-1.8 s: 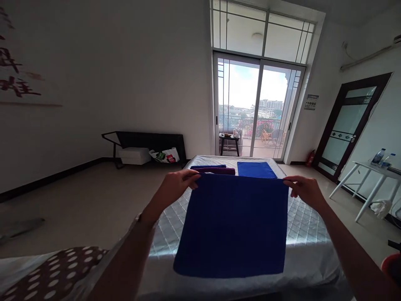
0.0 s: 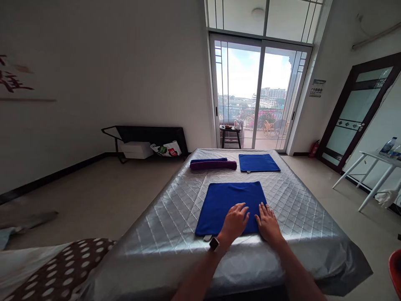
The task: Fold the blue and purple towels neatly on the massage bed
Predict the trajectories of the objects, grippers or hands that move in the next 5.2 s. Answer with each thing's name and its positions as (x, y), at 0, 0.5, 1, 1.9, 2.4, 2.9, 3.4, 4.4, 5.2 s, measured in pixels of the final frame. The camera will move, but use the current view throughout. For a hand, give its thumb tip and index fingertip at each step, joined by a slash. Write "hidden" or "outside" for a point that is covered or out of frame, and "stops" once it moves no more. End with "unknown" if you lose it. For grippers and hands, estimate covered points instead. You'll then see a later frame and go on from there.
left hand: (247, 214)/(249, 209) (218, 218)/(211, 207) (209, 227)/(203, 215) (214, 210)/(208, 201) (213, 211)/(207, 202) (253, 195)/(253, 188) (215, 190)/(209, 185) (243, 188)/(239, 182) (220, 191)/(212, 186)
right hand: (256, 215)/(256, 205) (256, 216)/(258, 204) (257, 216)/(258, 205) (258, 216)/(261, 208) (252, 188)/(254, 183) stops

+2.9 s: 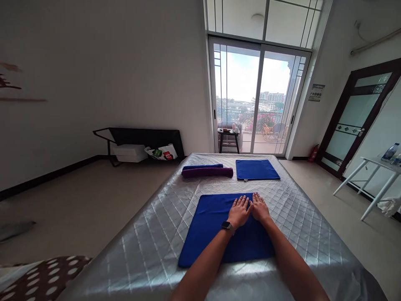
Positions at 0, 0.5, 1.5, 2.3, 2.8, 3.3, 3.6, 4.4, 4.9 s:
left hand: (251, 207)/(251, 197) (208, 200)/(203, 194) (239, 199)/(236, 191) (214, 201)/(206, 195) (234, 202)/(229, 194) (223, 212)/(217, 203) (210, 216)/(202, 207) (248, 227)/(246, 214) (204, 239)/(202, 224)
right hand: (250, 201)/(252, 193) (250, 200)/(253, 192) (248, 198)/(251, 191) (249, 202)/(252, 194) (249, 205)/(254, 197) (250, 205)/(254, 197) (249, 204)/(253, 196) (252, 225)/(255, 213) (252, 225)/(255, 213)

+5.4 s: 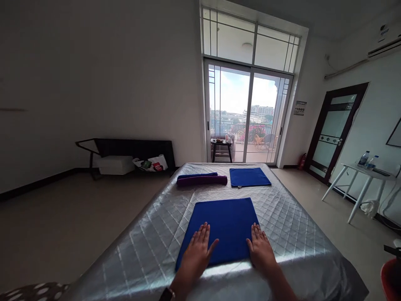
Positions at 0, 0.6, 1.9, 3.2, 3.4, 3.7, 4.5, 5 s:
blue square towel: (224, 228) (224, 228) (224, 227) (231, 238) (237, 238) (247, 230) (248, 175) (248, 176)
right hand: (248, 238)/(250, 224) (247, 238)/(249, 225) (262, 246)/(256, 248) (284, 224)/(278, 219) (295, 214)/(291, 206) (283, 185)/(280, 184) (269, 179)/(266, 180) (274, 189)/(271, 187)

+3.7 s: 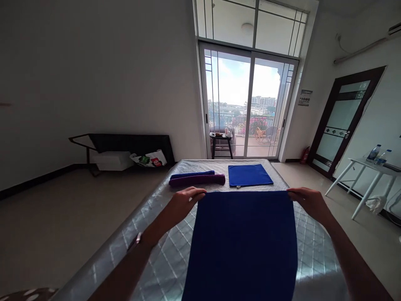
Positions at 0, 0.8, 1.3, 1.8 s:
blue square towel: (244, 249) (248, 174) stops
left hand: (205, 190)/(206, 190) (235, 181)/(234, 177) (216, 184)/(219, 178) (207, 181)/(209, 177)
right hand: (289, 192)/(285, 190) (271, 178)/(268, 178) (276, 189)/(273, 187) (288, 214)/(286, 216)

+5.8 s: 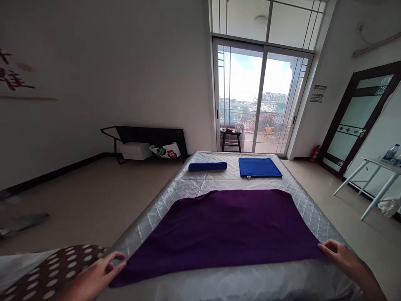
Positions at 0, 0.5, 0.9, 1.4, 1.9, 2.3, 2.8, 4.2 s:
purple towel: (228, 232) (234, 229) (234, 225) (235, 223) (235, 218) (230, 220) stops
right hand: (316, 241)/(321, 249) (284, 194)/(281, 192) (283, 192)/(283, 192) (283, 188)/(284, 188) (285, 187)/(281, 186) (274, 190)/(272, 185) (266, 190)/(267, 185) (237, 191)/(239, 184)

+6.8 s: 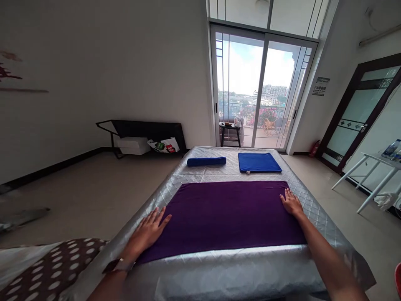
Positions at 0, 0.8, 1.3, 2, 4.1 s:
purple towel: (229, 215) (229, 215) (229, 215) (228, 215) (201, 217)
left hand: (166, 220)/(171, 213) (153, 229)/(164, 220) (163, 237)/(169, 228) (317, 244)/(308, 240) (156, 254)/(155, 248)
right hand: (280, 193)/(285, 188) (285, 215)/(289, 205) (286, 216)/(288, 207) unknown

